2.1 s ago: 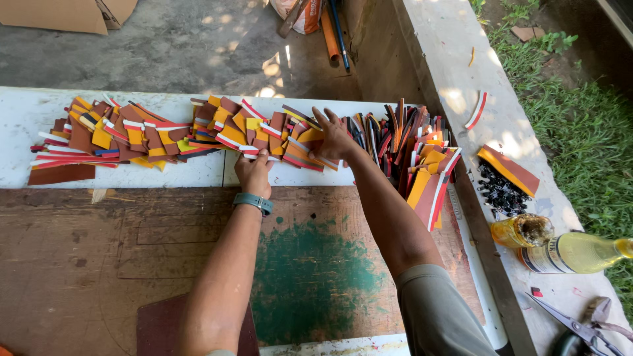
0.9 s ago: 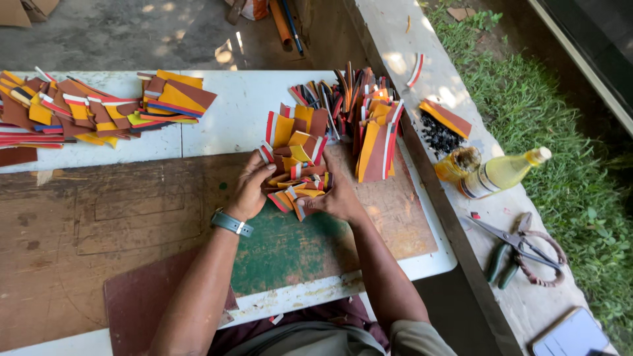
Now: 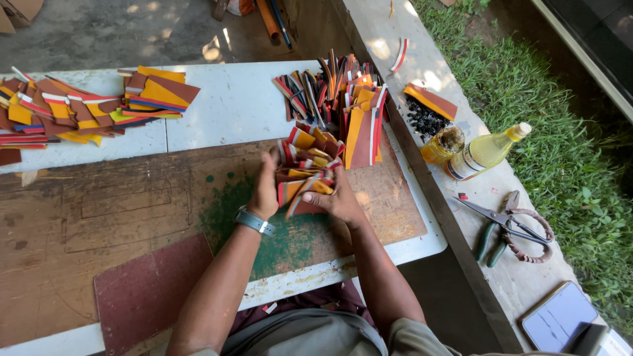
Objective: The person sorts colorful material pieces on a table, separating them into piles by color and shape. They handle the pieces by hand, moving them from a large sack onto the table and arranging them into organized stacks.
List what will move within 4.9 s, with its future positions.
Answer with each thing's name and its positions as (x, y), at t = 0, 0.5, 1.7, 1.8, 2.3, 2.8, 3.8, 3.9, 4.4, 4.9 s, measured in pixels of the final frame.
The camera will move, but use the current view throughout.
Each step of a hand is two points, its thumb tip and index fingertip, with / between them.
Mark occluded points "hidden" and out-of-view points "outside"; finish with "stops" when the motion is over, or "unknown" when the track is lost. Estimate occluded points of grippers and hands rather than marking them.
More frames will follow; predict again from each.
bundle of brown and yellow pieces: (309, 170) (372, 150) (377, 161) stops
bundle of brown and yellow pieces: (114, 104) (114, 104) (114, 104) (114, 104) (114, 106) (118, 107) (136, 107) (144, 107) (162, 96) (246, 184)
left hand: (262, 155)/(294, 143) (336, 142)/(347, 125) (123, 145)/(118, 152) (127, 137)/(122, 151) (104, 120)/(75, 126) (92, 115)/(82, 117) (135, 121)/(120, 115) (140, 122)/(130, 114) (158, 110)/(151, 88) (212, 181)/(236, 171)
right hand: (303, 198)/(320, 156) (365, 167)/(377, 130) (247, 178)/(260, 145) (228, 170)/(239, 137) (207, 148)/(217, 106) (172, 135)/(169, 87) (194, 115)/(187, 67) (191, 121)/(187, 73) (202, 140)/(196, 108) (249, 215)/(252, 164)

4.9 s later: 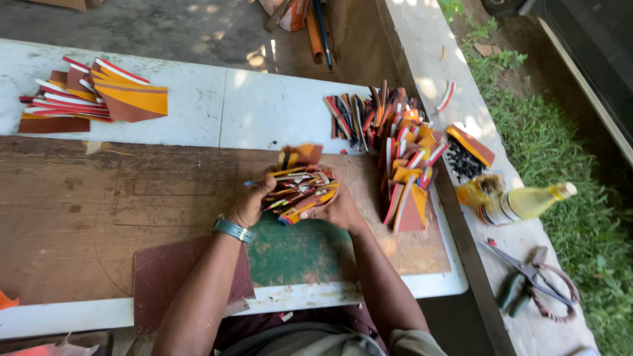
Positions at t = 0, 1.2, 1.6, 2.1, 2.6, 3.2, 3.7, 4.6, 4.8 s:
bundle of brown and yellow pieces: (300, 188) (433, 202) (418, 222) stops
bundle of brown and yellow pieces: (94, 96) (94, 96) (94, 96) (94, 96) (114, 92) (212, 113) (228, 106) (365, 236) (356, 245)
left hand: (271, 179)/(289, 174) (441, 214)/(396, 181) (380, 196)/(343, 162) (77, 111)/(11, 127) (53, 79)/(54, 111) (192, 100)/(190, 94) (209, 89)/(231, 92) (344, 248)/(343, 213) (340, 243)/(344, 228)
right hand: (301, 217)/(309, 170) (425, 228)/(469, 196) (469, 240)/(504, 229) (308, 240)/(321, 215) (306, 206)/(318, 186) (232, 145)/(240, 116) (233, 137)/(250, 92) (346, 257)/(372, 222) (399, 258)/(429, 235)

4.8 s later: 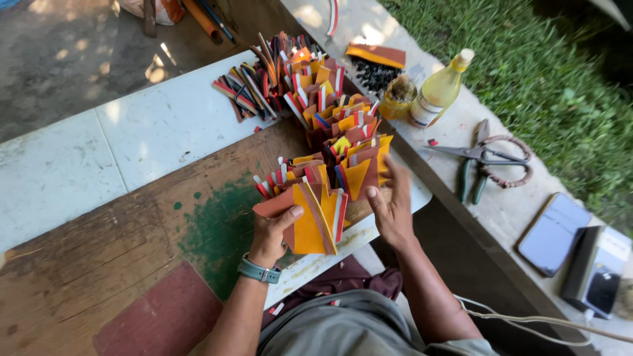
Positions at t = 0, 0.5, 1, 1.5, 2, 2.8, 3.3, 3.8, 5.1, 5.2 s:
bundle of brown and yellow pieces: (354, 153) (355, 135) (354, 132) (354, 139) (361, 135) (362, 127) stops
bundle of brown and yellow pieces: (302, 206) (311, 199) (316, 198) (309, 199) (323, 210) (296, 147) (305, 130) stops
maroon sheet: (158, 316) (158, 316) (158, 316) (158, 316) (158, 316) (158, 316) (197, 286) (160, 334) stops
wooden board with green stain: (124, 262) (124, 262) (124, 262) (124, 262) (124, 262) (124, 262) (124, 262) (129, 267) (162, 266) (165, 267)
left hand: (297, 208)/(298, 190) (308, 201)/(308, 186) (314, 202)/(313, 185) (306, 202)/(301, 186) (321, 214)/(319, 200) (311, 153)/(244, 131) (242, 317)/(185, 266) (249, 154)/(234, 141) (265, 146)/(257, 138) (265, 144)/(255, 131)
right hand: (358, 192)/(379, 155) (345, 168)/(375, 127) (344, 163)/(373, 121) (385, 157)/(399, 131) (351, 173)/(390, 135) (375, 159)/(395, 135) (262, 234)/(257, 208) (336, 187)/(378, 141) (314, 163)/(363, 113) (316, 166)/(366, 114)

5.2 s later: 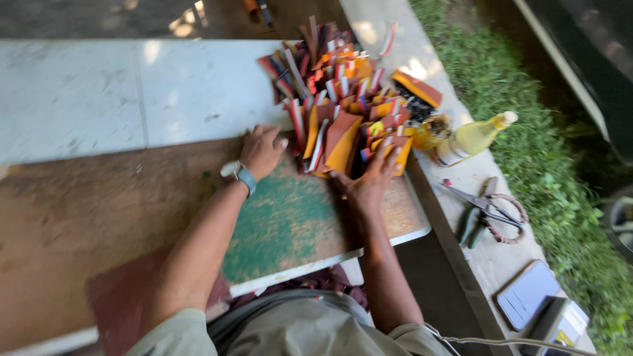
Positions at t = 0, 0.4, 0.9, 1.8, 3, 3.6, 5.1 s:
maroon sheet: (139, 302) (139, 302) (128, 288) (154, 247) stops
wooden board with green stain: (148, 232) (84, 237) stops
left hand: (287, 138)/(280, 123) outside/(187, 287) (172, 324)/(170, 307) outside outside outside outside
right hand: (330, 173)/(390, 139) (272, 230)/(292, 192) (158, 318)/(149, 283) (106, 353)/(74, 304) outside/(15, 323) outside/(11, 331) outside

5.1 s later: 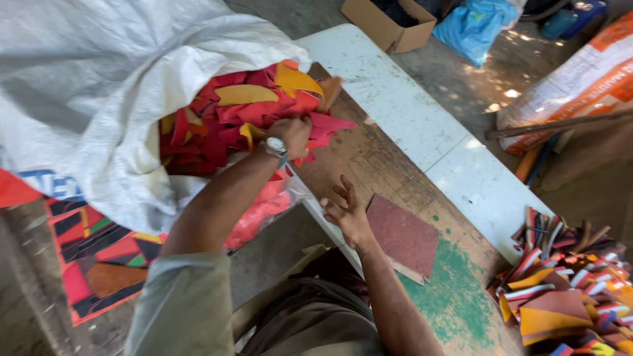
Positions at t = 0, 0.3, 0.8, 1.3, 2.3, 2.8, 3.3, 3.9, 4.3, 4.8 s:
bunch of red and yellow scraps: (302, 119) (328, 124) (343, 134) (343, 134) (345, 143) (333, 136) (333, 136) (328, 128) (361, 129) (366, 144)
left hand: (303, 149)/(302, 121) (367, 158)/(355, 109) (201, 130)/(177, 77) (188, 109)/(176, 91) (348, 125)/(335, 96) (230, 102)/(195, 34) (202, 85)/(175, 69) (277, 101)/(269, 84) (367, 125)/(361, 114) (371, 119)/(370, 92)
right hand: (324, 199)/(344, 176) (338, 199)/(355, 181) (344, 202)/(354, 186) (343, 205)/(356, 185) (345, 214)/(354, 196) (333, 210)/(344, 193) (307, 200)/(325, 172) (285, 169)/(316, 144) (362, 154)/(369, 145) (395, 189)/(410, 175)

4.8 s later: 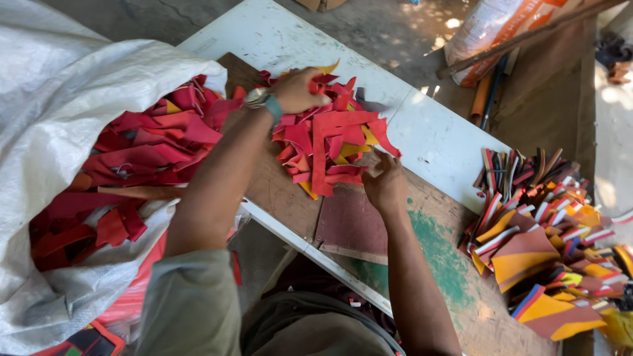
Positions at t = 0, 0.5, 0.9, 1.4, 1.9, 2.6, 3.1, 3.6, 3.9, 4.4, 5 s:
bunch of red and yellow scraps: (324, 133) (321, 122) (321, 122) (321, 122) (321, 122) (321, 122) (333, 129) (310, 119) (315, 117) (315, 117) (314, 95)
long brown strip: (139, 193) (139, 193) (205, 187) (216, 186) (251, 90) (313, 90) (303, 60) (303, 60) hidden hidden hidden
large red scrap: hidden hidden hidden hidden hidden hidden (303, 92) (241, 78) (276, 86) (270, 113) (263, 88)
small red triangular scrap: hidden hidden hidden hidden hidden hidden hidden hidden (354, 125) (417, 207) (439, 217)
left hand: (325, 102)/(318, 72) (262, 193)/(262, 170) (174, 182)/(173, 178) (202, 181)/(201, 179) (251, 121)/(252, 117) (324, 134)/(312, 132) (284, 84)/(280, 78) (256, 99)/(251, 95) (275, 92)/(273, 86) (286, 117)/(282, 112) (316, 128)/(328, 119)
right hand: (366, 174)/(378, 154) (398, 268)/(405, 244) (430, 303)/(431, 267) (376, 240)/(374, 216) (338, 215)/(339, 203) (374, 200)/(388, 177) (371, 182)/(392, 169) (323, 156)/(339, 120) (339, 142)/(359, 122) (426, 202)/(438, 194) (383, 185)/(394, 167)

